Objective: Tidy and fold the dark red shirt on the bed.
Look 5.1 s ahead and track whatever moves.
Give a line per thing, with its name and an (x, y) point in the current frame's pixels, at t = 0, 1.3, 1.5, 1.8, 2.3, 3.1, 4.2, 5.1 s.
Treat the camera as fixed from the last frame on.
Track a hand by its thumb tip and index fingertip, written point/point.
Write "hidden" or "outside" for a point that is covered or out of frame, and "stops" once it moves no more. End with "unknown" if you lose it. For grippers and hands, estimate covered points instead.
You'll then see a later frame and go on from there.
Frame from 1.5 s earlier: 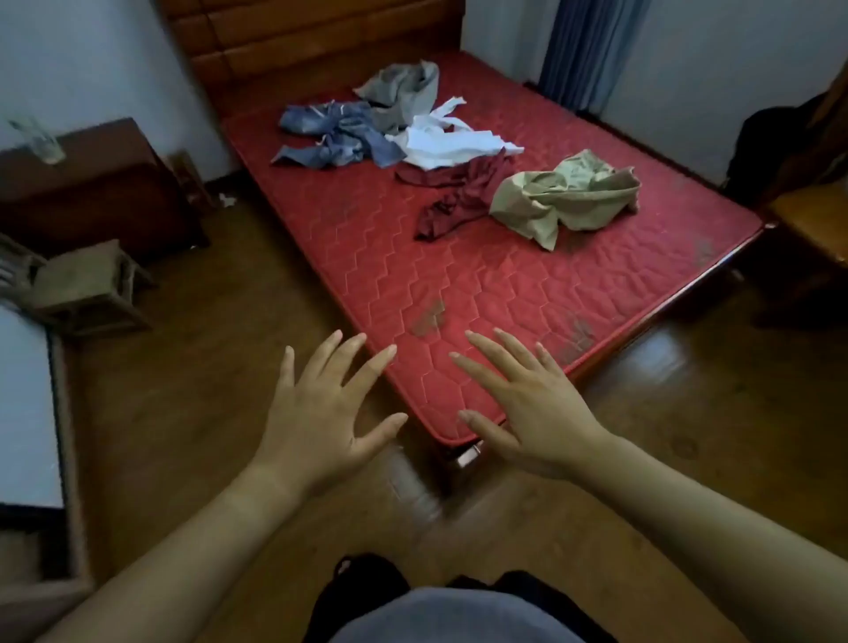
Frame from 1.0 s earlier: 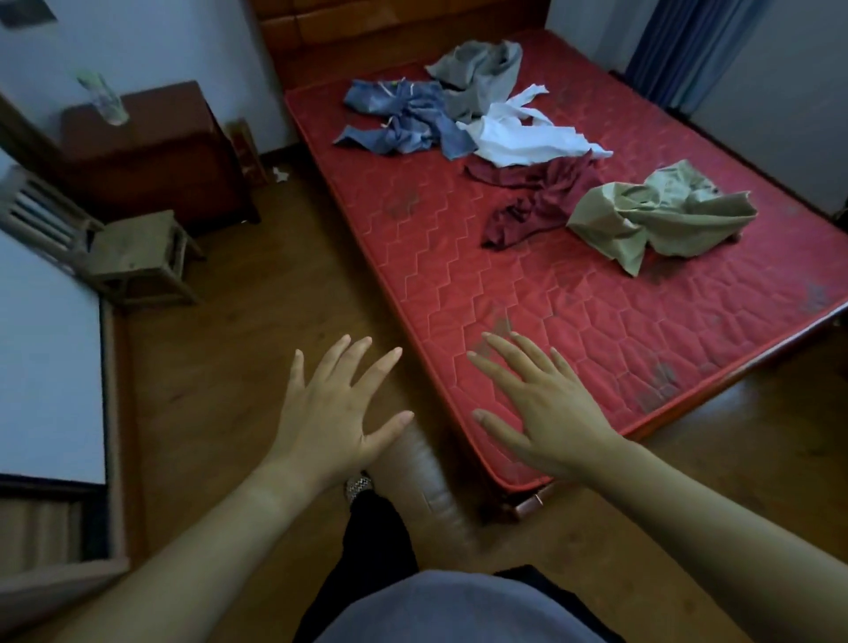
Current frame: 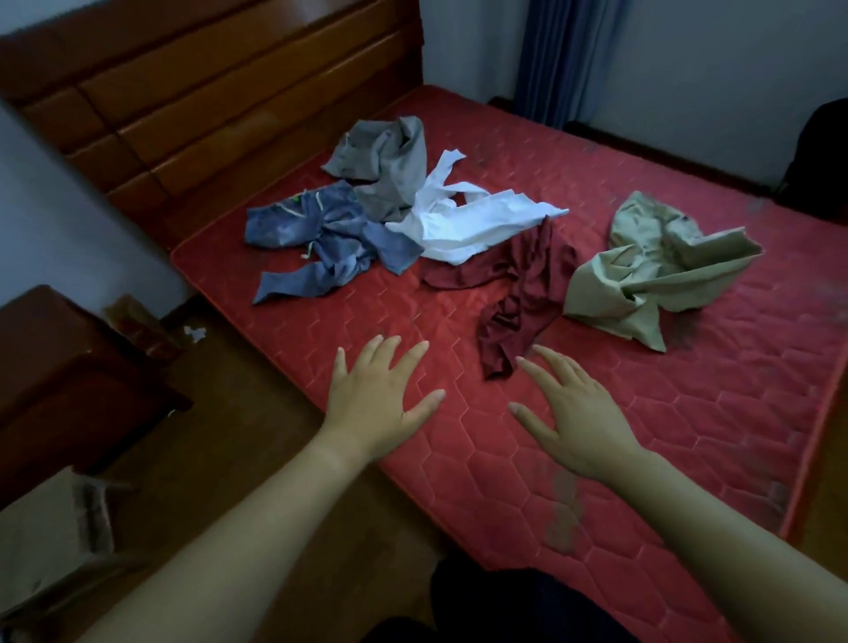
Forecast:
dark red shirt: (527, 281) (527, 281) (527, 282) (491, 313) (487, 329) (485, 337) (444, 333) (457, 349)
left hand: (441, 388)/(423, 336) (463, 277)/(462, 264) (458, 281)/(463, 276) (440, 309)/(443, 308) (478, 295)/(478, 277) (452, 291)/(459, 287) (398, 327)/(401, 323) (415, 337)/(412, 339)
right hand: (513, 406)/(519, 356) (512, 293)/(531, 281) (519, 299)/(521, 292) (477, 346)/(480, 338) (511, 313)/(514, 313) (545, 335)/(546, 326) (446, 322)/(456, 304) (435, 321)/(438, 313)

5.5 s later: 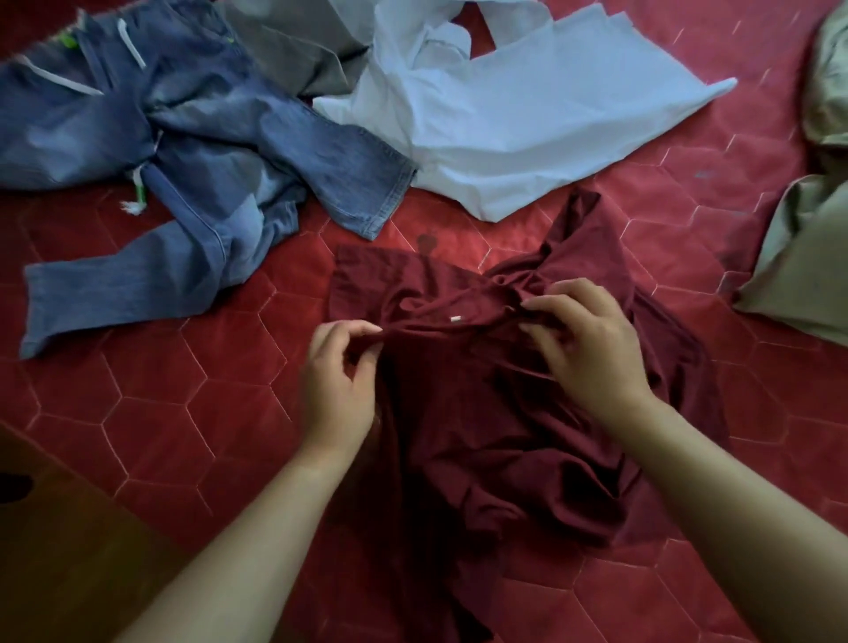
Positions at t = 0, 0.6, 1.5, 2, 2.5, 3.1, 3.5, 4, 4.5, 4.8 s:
dark red shirt: (523, 411) (502, 395) hidden hidden hidden hidden hidden hidden hidden hidden
left hand: (375, 344)/(380, 328) (371, 323)/(357, 307) unknown
right hand: (523, 324)/(525, 300) (468, 307)/(481, 288) unknown

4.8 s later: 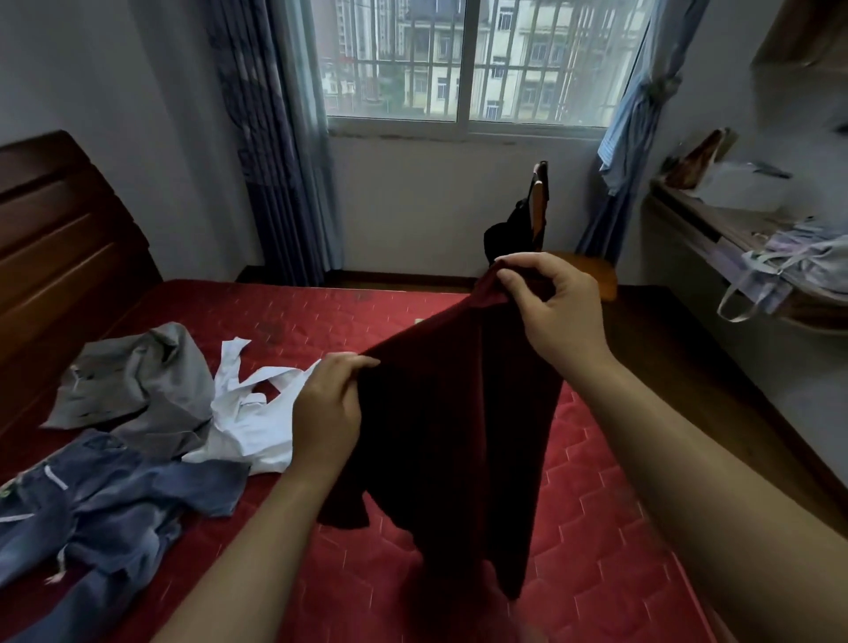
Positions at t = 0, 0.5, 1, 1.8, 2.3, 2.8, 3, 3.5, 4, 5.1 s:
dark red shirt: (450, 424) (478, 447) (426, 488) outside (393, 566) (400, 599) (397, 593) (407, 581) (353, 508) (347, 538)
left hand: (351, 381)/(374, 362) (444, 430)/(443, 424) (315, 436)/(330, 446) outside (338, 505)/(335, 489) (347, 566)/(349, 553) (335, 553)/(341, 536) (378, 503)/(370, 504) (328, 443)/(321, 424) (300, 547)/(290, 522)
right hand: (503, 271)/(498, 256) (500, 275)/(495, 261) (490, 322)/(487, 308) (401, 529)/(407, 492) (425, 429)/(442, 415) (388, 560)/(403, 533) (394, 565)/(410, 540) (437, 491)/(454, 476) (382, 437)/(397, 420) (377, 537)/(392, 517)

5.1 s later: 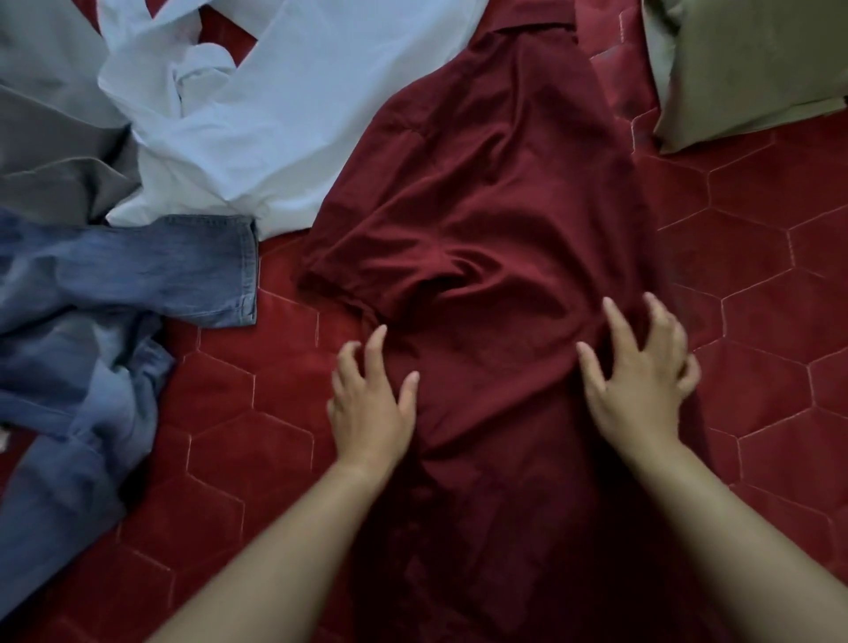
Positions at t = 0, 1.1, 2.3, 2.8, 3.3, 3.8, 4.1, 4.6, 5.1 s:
dark red shirt: (504, 345) (538, 359) (539, 381) (591, 399) (573, 377) (574, 395) (574, 395) (592, 423) (605, 335)
left hand: (413, 374)/(376, 327) (483, 527)/(473, 470) (395, 287)/(362, 288) (583, 253)/(551, 220) (548, 312)/(541, 266) (532, 359)/(517, 310) (519, 519)/(482, 460) (523, 641)/(492, 569) (487, 347)/(467, 309)
right hand: (581, 346)/(608, 301) (694, 508)/(695, 444) (541, 316)/(565, 262) (656, 336)/(691, 283) (592, 317)/(593, 265) (646, 380)/(647, 334) (722, 510)/(735, 442) outside/(782, 572) (800, 291)/(801, 247)

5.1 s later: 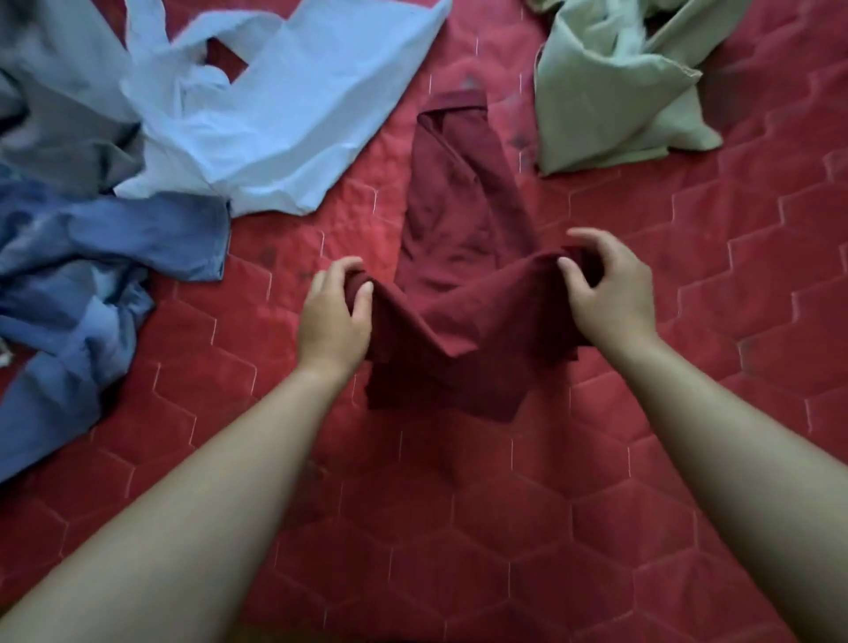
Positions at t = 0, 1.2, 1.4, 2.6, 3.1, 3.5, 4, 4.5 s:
dark red shirt: (470, 298) (459, 252) (455, 248) (472, 259) (452, 261) (447, 260) (450, 204) (446, 206)
left hand: (366, 287)/(358, 262) (368, 210)/(363, 170) (402, 305)/(406, 290) (478, 329)/(477, 322) (362, 250)/(326, 237) (374, 212)/(362, 195) (412, 139)/(381, 96) (425, 299)/(425, 286)
right hand: (564, 262)/(567, 235) (527, 210)/(530, 188) (533, 296)/(534, 268) (547, 354)/(565, 315) (495, 235)/(512, 190) (504, 199)/(508, 177) (483, 155)/(493, 126) (489, 308)/(490, 290)

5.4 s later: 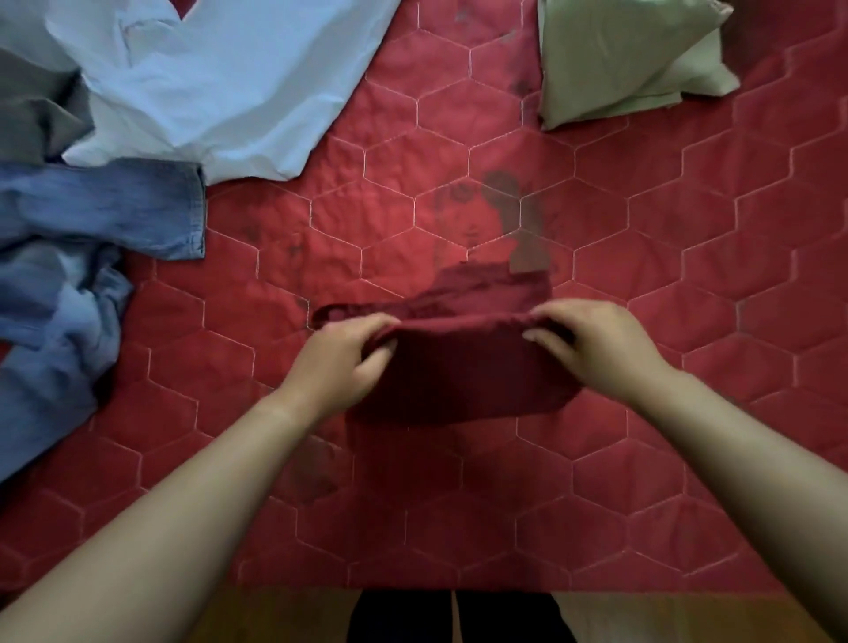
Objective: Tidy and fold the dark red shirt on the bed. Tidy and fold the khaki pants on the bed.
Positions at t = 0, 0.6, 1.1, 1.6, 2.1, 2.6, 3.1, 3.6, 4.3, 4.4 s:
khaki pants: (629, 53) (629, 53) (629, 53) (629, 53) outside outside (613, 52) (622, 98) (593, 162) (593, 162)
left hand: (389, 341)/(400, 325) (440, 345)/(437, 308) (452, 319)/(448, 277) (515, 160)/(504, 124) (497, 165)/(490, 130) (656, 94)/(636, 45) (532, 206)/(538, 174) (540, 135)/(527, 110) (526, 101)/(507, 78) (524, 79)/(506, 55)
right hand: (528, 335)/(531, 320) (460, 331)/(462, 294) (480, 321)/(495, 277) (572, 146)/(599, 103) (596, 122)/(610, 84) (633, 197)/(649, 166) (633, 85)/(677, 49) (673, 203)/(691, 160) (601, 125)/(613, 101) (570, 109)/(582, 78)

